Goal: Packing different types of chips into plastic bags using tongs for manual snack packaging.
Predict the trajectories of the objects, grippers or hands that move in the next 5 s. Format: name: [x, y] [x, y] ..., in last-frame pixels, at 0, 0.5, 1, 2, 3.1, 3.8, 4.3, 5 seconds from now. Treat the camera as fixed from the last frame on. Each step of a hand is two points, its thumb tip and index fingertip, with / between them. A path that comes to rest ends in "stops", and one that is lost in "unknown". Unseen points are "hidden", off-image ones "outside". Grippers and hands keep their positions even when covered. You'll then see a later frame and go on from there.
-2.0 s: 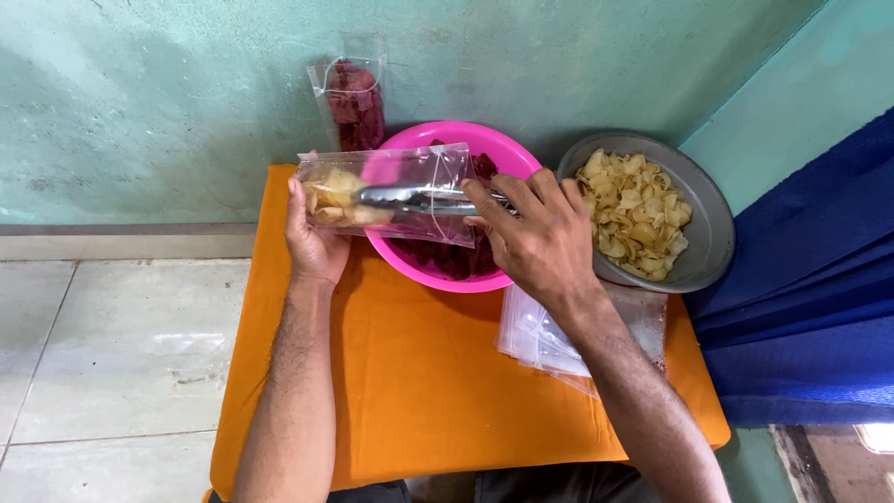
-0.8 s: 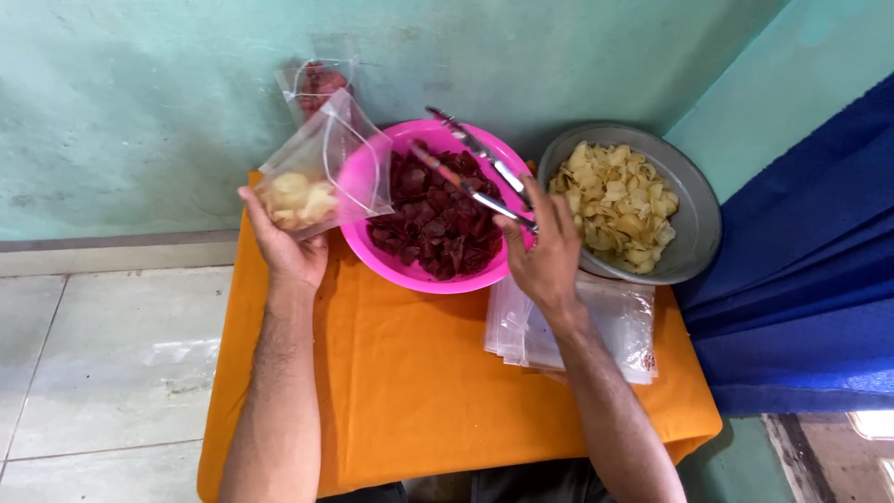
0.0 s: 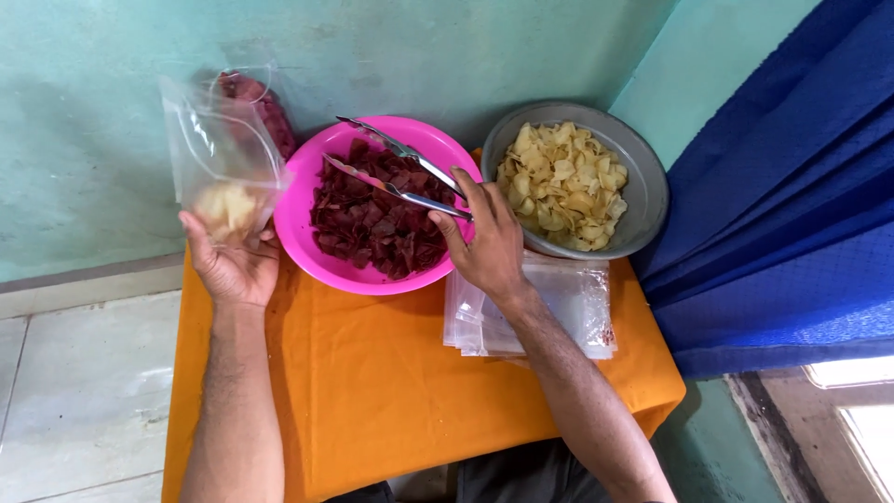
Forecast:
clear plastic bag of yellow chips: [223, 165] [239, 159] [246, 163] [249, 166] [249, 167] [274, 188] [272, 191] [301, 215]
metal tongs: [402, 172] [450, 149] [620, 216] [601, 190] [599, 179] [450, 198] [431, 198] [335, 213]
oval yellow chip: hidden hidden hidden hidden hidden [338, 168] [319, 180] [227, 209]
left hand: [178, 215]/[218, 197] [167, 209]/[216, 194] [175, 216]/[223, 190] [172, 222]/[222, 194] [189, 224]/[216, 194] [179, 214]/[211, 197] [189, 223]/[186, 183] [200, 217]/[226, 168]
right hand: [433, 213]/[453, 171] [470, 190]/[492, 147] [656, 232]/[656, 192] [629, 208]/[638, 176] [635, 203]/[647, 176] [494, 229]/[493, 194] [476, 219]/[473, 193] [409, 222]/[372, 208]

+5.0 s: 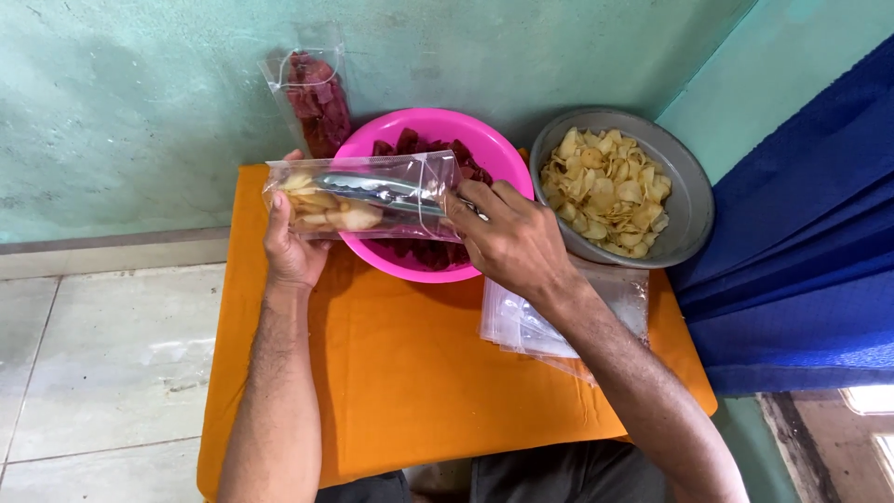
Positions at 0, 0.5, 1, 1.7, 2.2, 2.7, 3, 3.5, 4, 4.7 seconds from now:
clear plastic bag of yellow chips: [363, 197] [348, 179] [322, 165] [303, 154] [300, 150] [297, 142] [307, 146] [287, 153] [312, 159] [325, 177]
metal tongs: [402, 197] [429, 187] [520, 145] [468, 188] [466, 183] [467, 183] [470, 181] stops
left hand: [274, 189]/[296, 144] [252, 185]/[291, 171] [236, 182]/[271, 172] [246, 178]/[266, 174] [240, 190]/[285, 163] [239, 191]/[271, 157] [262, 185]/[284, 162] [234, 188]/[273, 160] [240, 188]/[272, 175] [252, 189]/[283, 184]
right hand: [472, 212]/[439, 195] [484, 205]/[480, 178] [532, 198]/[561, 161] [492, 223]/[517, 186] [492, 228]/[519, 184] [493, 229]/[518, 185] [496, 228]/[521, 183] [498, 227]/[523, 182] [494, 223]/[512, 188] [491, 225]/[511, 190]

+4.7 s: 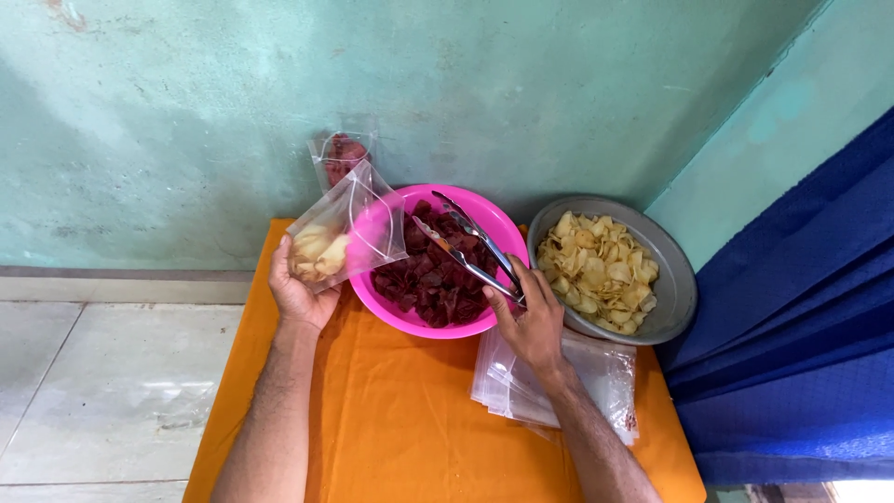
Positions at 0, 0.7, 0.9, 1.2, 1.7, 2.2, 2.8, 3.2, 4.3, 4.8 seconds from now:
clear plastic bag of yellow chips: [345, 231] [347, 229] [340, 225] [341, 225] [344, 225] [342, 225] [351, 228] [345, 226] [343, 213] [344, 216]
metal tongs: [474, 250] [473, 250] [473, 248] [473, 250] [473, 251] [475, 252] [476, 253] [478, 253] [602, 231] [608, 259]
left hand: [281, 235]/[308, 233] [281, 236]/[307, 234] [269, 236]/[303, 234] [268, 237]/[302, 233] [281, 237]/[306, 235] [272, 238]/[304, 234] [290, 239]/[309, 237] [274, 236]/[306, 235] [297, 250]/[306, 238] [290, 245]/[299, 229]
right hand: [485, 286]/[504, 257] [485, 287]/[503, 258] [486, 287]/[503, 258] [486, 287]/[503, 259] [486, 288]/[504, 260] [487, 287]/[505, 259] [487, 288]/[505, 258] [492, 287]/[506, 266] [602, 265]/[629, 252] [614, 288]/[637, 271]

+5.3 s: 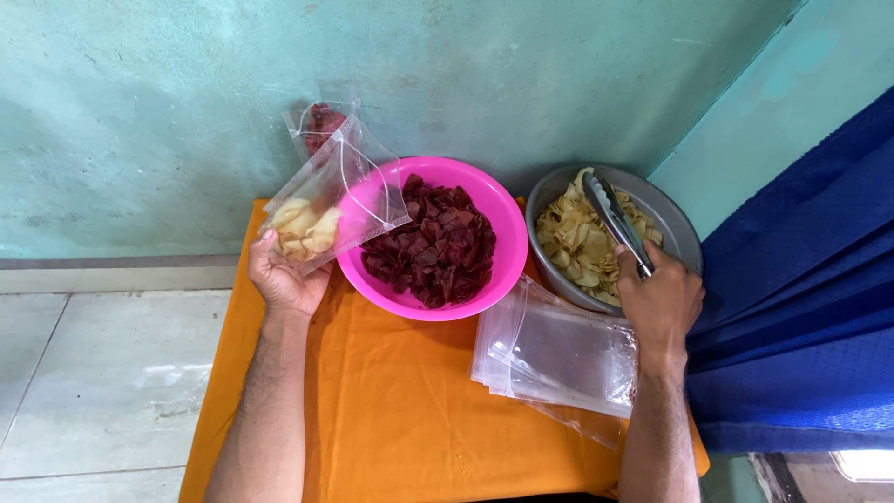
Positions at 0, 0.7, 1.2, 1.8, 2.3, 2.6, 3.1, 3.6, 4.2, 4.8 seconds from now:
clear plastic bag of yellow chips: [330, 197] [332, 196] [338, 192] [335, 193] [339, 193] [337, 191] [343, 198] [354, 208] [358, 227] [360, 230]
metal tongs: [617, 224] [612, 232] [606, 224] [632, 218] [634, 243] [640, 236] [563, 220] [491, 245] [415, 244] [419, 250]
small yellow chip: hidden hidden hidden hidden hidden hidden [497, 168] [404, 204] [331, 234] hidden
left hand: [271, 226]/[283, 208] [270, 227]/[281, 208] [276, 228]/[285, 207] [276, 232]/[283, 206] [276, 233]/[294, 206] [274, 230]/[293, 206] [277, 229]/[290, 206] [284, 231]/[283, 198] [286, 234]/[286, 187] [285, 233]/[288, 188]
right hand: [623, 251]/[642, 243] [620, 257]/[640, 248] [614, 249]/[632, 241] [631, 250]/[657, 241] [640, 271]/[670, 247] [653, 268]/[673, 248] [591, 263]/[597, 246] [520, 280]/[526, 259] [446, 264]/[444, 234] [454, 268]/[451, 244]

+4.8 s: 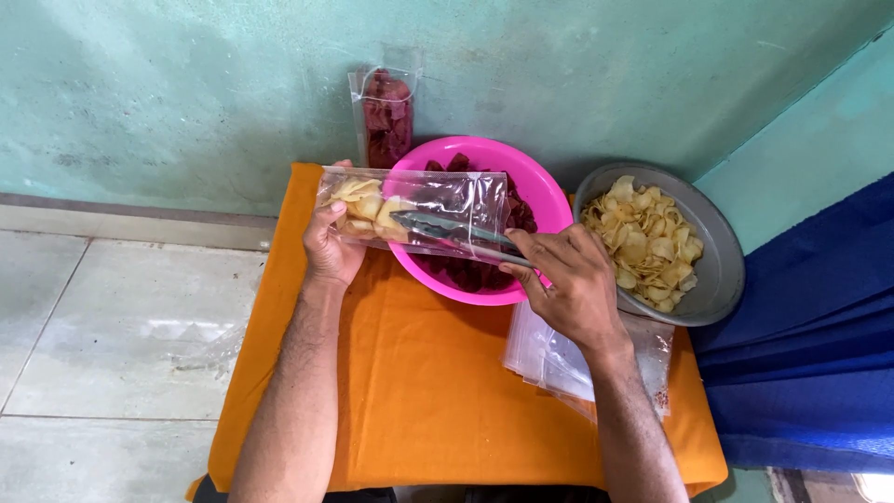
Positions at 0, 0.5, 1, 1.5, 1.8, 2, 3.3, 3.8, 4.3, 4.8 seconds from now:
clear plastic bag of yellow chips: [412, 211] [397, 184] [342, 146] [369, 145] [371, 148] [371, 150] [371, 154] [369, 159] [376, 156] [393, 155]
metal tongs: [475, 238] [537, 211] [525, 201] [527, 201] [530, 199] [526, 203] [527, 204] [705, 178] [691, 234] [624, 196]
round pale yellow chip: hidden hidden hidden hidden hidden hidden hidden hidden [638, 198] [561, 133]
left hand: [340, 207]/[344, 161] [318, 187]/[334, 170] [286, 188]/[329, 183] [324, 190]/[344, 173] [324, 195]/[347, 174] [324, 196]/[348, 173] [303, 191]/[344, 175] [307, 194]/[336, 179] [310, 187]/[337, 177] [325, 188]/[329, 175]
right hand: [508, 261]/[510, 235] [555, 245]/[578, 214] [535, 246]/[563, 217] [540, 245]/[563, 216] [541, 243]/[567, 216] [537, 244]/[562, 218] [545, 244]/[565, 219] [707, 216]/[712, 219] [707, 252]/[718, 253] [652, 231]/[662, 220]

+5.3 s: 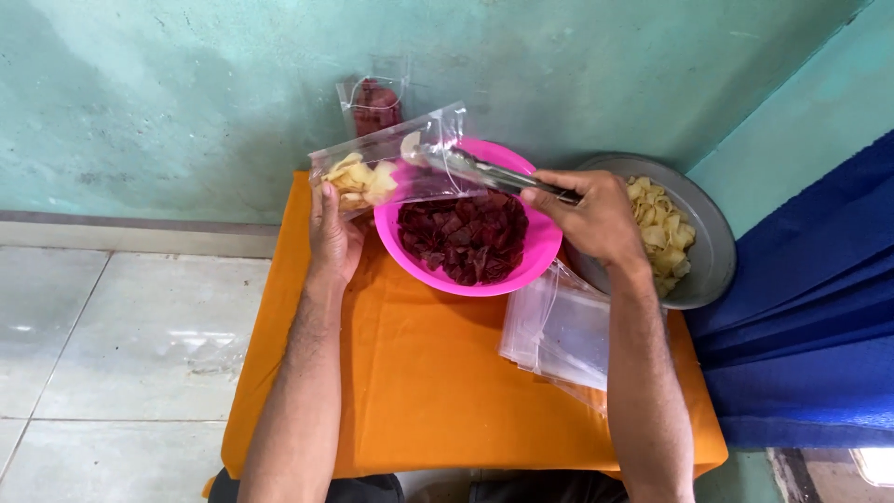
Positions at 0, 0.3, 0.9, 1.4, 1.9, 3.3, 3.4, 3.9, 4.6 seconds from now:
clear plastic bag of yellow chips: [391, 163] [395, 174] [390, 168] [348, 142] [364, 146] [374, 150] [373, 150] [374, 150] [380, 154]
metal tongs: [493, 176] [459, 185] [495, 193] [510, 182] [511, 180] [504, 182] [503, 181] [512, 180] [646, 173]
left hand: [326, 179]/[328, 165] [316, 175]/[322, 153] [307, 172]/[334, 162] [299, 180]/[324, 171] [319, 188]/[342, 176] [328, 190]/[342, 169] [328, 191]/[340, 170] [325, 192]/[337, 172] [333, 188]/[343, 173]
right hand: [527, 197]/[534, 179] [486, 206]/[492, 183] [525, 217]/[543, 183] [523, 228]/[549, 200] [527, 226]/[546, 196] [520, 226]/[538, 198] [520, 226]/[538, 197] [522, 222]/[543, 195] [637, 196]/[622, 183]

